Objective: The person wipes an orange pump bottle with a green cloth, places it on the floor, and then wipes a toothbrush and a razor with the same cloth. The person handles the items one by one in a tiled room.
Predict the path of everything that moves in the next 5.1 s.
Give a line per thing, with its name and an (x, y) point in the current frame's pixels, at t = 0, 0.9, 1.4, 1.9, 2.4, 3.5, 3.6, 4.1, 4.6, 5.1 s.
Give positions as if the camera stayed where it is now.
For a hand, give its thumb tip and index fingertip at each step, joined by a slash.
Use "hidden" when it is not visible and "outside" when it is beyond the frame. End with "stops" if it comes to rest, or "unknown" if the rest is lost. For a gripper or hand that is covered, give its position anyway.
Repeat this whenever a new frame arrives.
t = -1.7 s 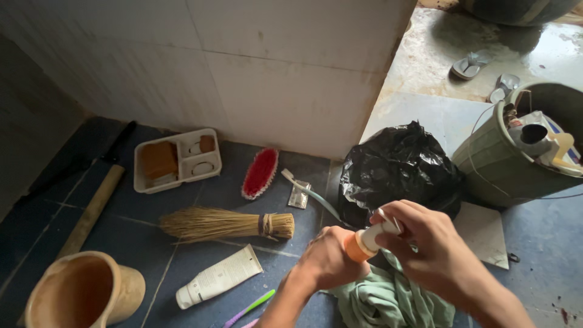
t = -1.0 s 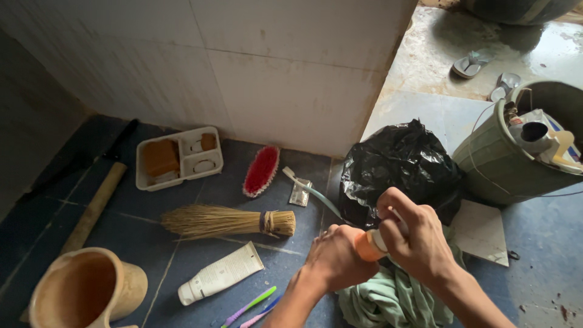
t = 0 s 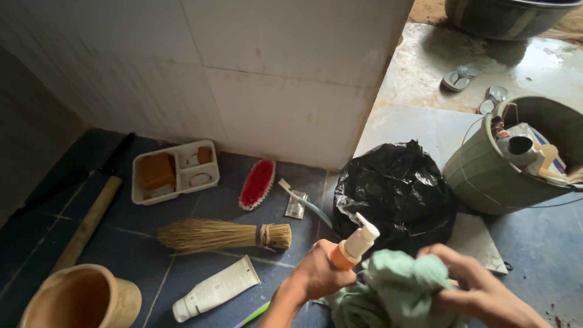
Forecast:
orange pump bottle: (343, 259) (344, 271) (344, 265) (347, 242) (340, 246) (354, 226) (354, 226) (353, 242) (359, 251) (357, 237)
green cloth: (401, 290) (401, 274) (425, 292) (379, 270) (375, 275) (364, 225) (362, 221) (379, 247) (396, 258) (378, 277)
left hand: (352, 275)/(348, 270) (361, 273)/(343, 269) (353, 268)/(343, 264) (356, 243)/(349, 247) (357, 264)/(353, 266) (381, 245)/(362, 223) (382, 245)/(361, 221) (378, 267)/(375, 257) (370, 278)/(373, 269) (370, 257)/(375, 250)
right hand: (433, 293)/(416, 259) (412, 237)/(400, 222) (454, 264)/(435, 247) (346, 233)/(355, 215) (356, 238)/(355, 221) (346, 224)/(357, 203) (348, 225)/(360, 206) (374, 232)/(380, 217) (393, 219)/(367, 198) (351, 242)/(352, 207)

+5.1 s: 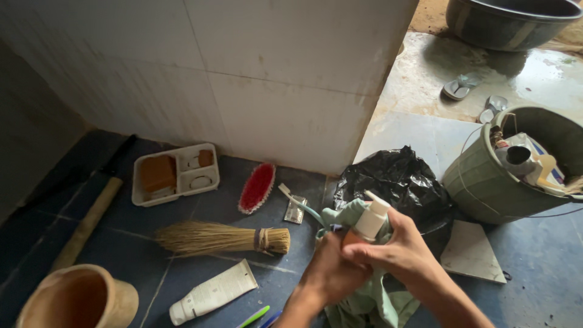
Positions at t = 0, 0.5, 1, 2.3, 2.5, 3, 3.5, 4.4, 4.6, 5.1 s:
orange pump bottle: (353, 241) (354, 237) (350, 228) (354, 223) (349, 203) (330, 201) (366, 204) (351, 234) (350, 234) (342, 217)
green cloth: (372, 282) (370, 283) (374, 265) (385, 256) (372, 255) (356, 279) (373, 287) (372, 257) (379, 261) (388, 237)
left hand: (366, 262)/(371, 255) (361, 244)/(357, 241) (357, 239)/(344, 233) (371, 244)/(372, 228) (365, 201)/(360, 191) (356, 197)/(345, 185) (384, 197)/(375, 192) (356, 243)/(345, 223) (357, 241)/(337, 229) (353, 224)/(337, 208)
right hand: (347, 247)/(349, 213) (347, 237)/(352, 225) (358, 231)/(379, 220) (383, 232)/(391, 210) (387, 256)/(386, 227) (374, 229)/(362, 223) (381, 239)/(361, 242) (367, 201)/(378, 188) (369, 196)/(392, 206) (414, 201)/(414, 201)

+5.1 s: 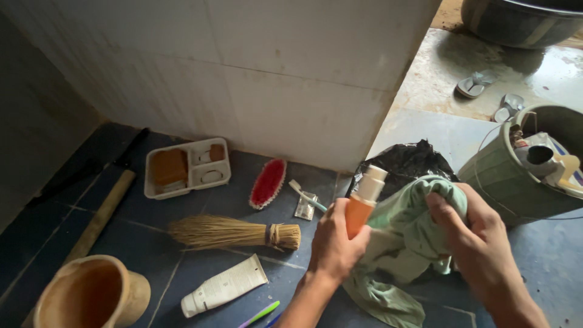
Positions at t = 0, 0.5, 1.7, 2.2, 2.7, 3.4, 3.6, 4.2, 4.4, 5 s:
orange pump bottle: (357, 216) (359, 217) (322, 208) (356, 226) (355, 220) (370, 213) (339, 205) (397, 245) (389, 234) (360, 204)
green cloth: (405, 237) (387, 236) (359, 249) (377, 262) (382, 268) (387, 261) (374, 247) (385, 204) (384, 196) (384, 242)
left hand: (369, 224)/(353, 206) (376, 223)/(359, 200) (338, 216)/(321, 208) (361, 231)/(352, 230) (361, 233)/(344, 225) (397, 209)/(384, 212) (363, 200)/(353, 204) (416, 269)/(413, 254) (412, 253)/(404, 246) (369, 215)/(357, 204)
right hand: (435, 201)/(434, 201) (388, 231)/(394, 183) (347, 243)/(332, 211) (361, 208)/(358, 212) (372, 217)/(384, 217) (397, 245)/(395, 213) (364, 270)/(375, 238) (411, 209)/(403, 179) (398, 193)/(401, 182) (369, 217)/(375, 186)

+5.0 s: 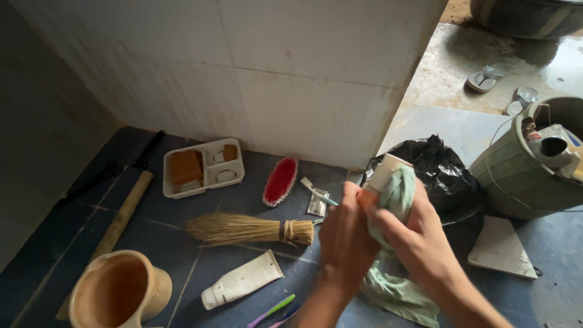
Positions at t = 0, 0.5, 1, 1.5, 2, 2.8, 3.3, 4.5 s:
orange pump bottle: (367, 200) (384, 210) (390, 217) (398, 215) (384, 214) (359, 194) (369, 210) (388, 240)
green cloth: (392, 237) (429, 205) (420, 217) (434, 220) (404, 231) (400, 252) (401, 256) (407, 277)
left hand: (377, 211)/(364, 200) (381, 216)/(375, 209) (394, 226)/(381, 225) (424, 237)/(418, 220) (387, 228)/(383, 230) (377, 199)/(371, 177) (392, 222)/(395, 194) (426, 195)/(411, 204)
right hand: (376, 212)/(382, 182) (447, 191)/(444, 147) (438, 193)/(438, 168) (453, 203)/(433, 189) (392, 211)/(391, 201) (395, 273)/(400, 218) (370, 273)/(371, 219) (379, 285)/(377, 247)

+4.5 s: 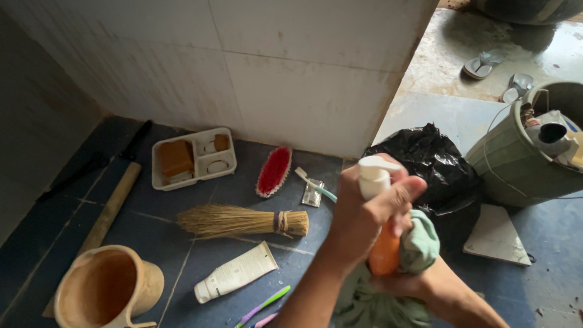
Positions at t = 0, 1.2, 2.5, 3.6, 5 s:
orange pump bottle: (382, 228) (382, 215) (375, 194) (370, 197) (377, 236)
green cloth: (401, 264) (416, 227) (400, 247) (394, 260) (402, 217)
left hand: (421, 180)/(405, 189) (395, 215)/(379, 146) (404, 187)/(385, 185) (399, 191)/(377, 185) (392, 254)/(386, 248)
right hand: (372, 273)/(370, 235) (433, 224)/(402, 211) (374, 257)/(384, 237) (393, 229)/(385, 226) (395, 214)/(396, 195)

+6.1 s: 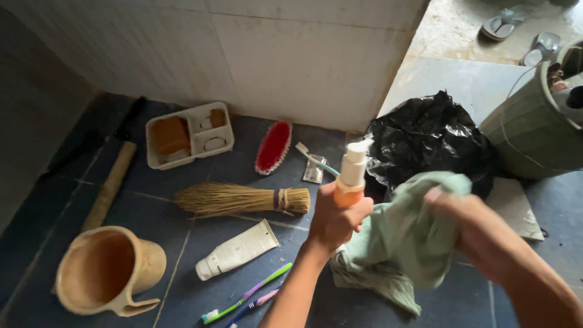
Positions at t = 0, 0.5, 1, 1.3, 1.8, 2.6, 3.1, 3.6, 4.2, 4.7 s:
orange pump bottle: (347, 197) (357, 200) hidden hidden hidden (261, 116) (229, 102) (250, 108) stops
green cloth: (410, 235) (407, 226) (403, 229) (411, 233) (397, 224) (383, 183) (338, 184) (339, 177) (364, 203) (374, 224)
left hand: (369, 201)/(362, 205) (374, 203)/(367, 203) (413, 225)/(412, 201) (413, 232)/(412, 219) (385, 219)/(373, 203) (282, 122)/(275, 122) (241, 102)/(237, 98) (254, 104)/(251, 95) (261, 122)/(230, 95) (286, 143)/(274, 126)
right hand: (427, 191)/(413, 194) (441, 203)/(427, 193) (389, 205)/(413, 141) (398, 184)/(396, 163) (395, 165)/(391, 166) (416, 102)/(402, 107) (308, 140)/(294, 133) (316, 135)/(314, 125) (401, 193)/(400, 197) (353, 174)/(350, 177)

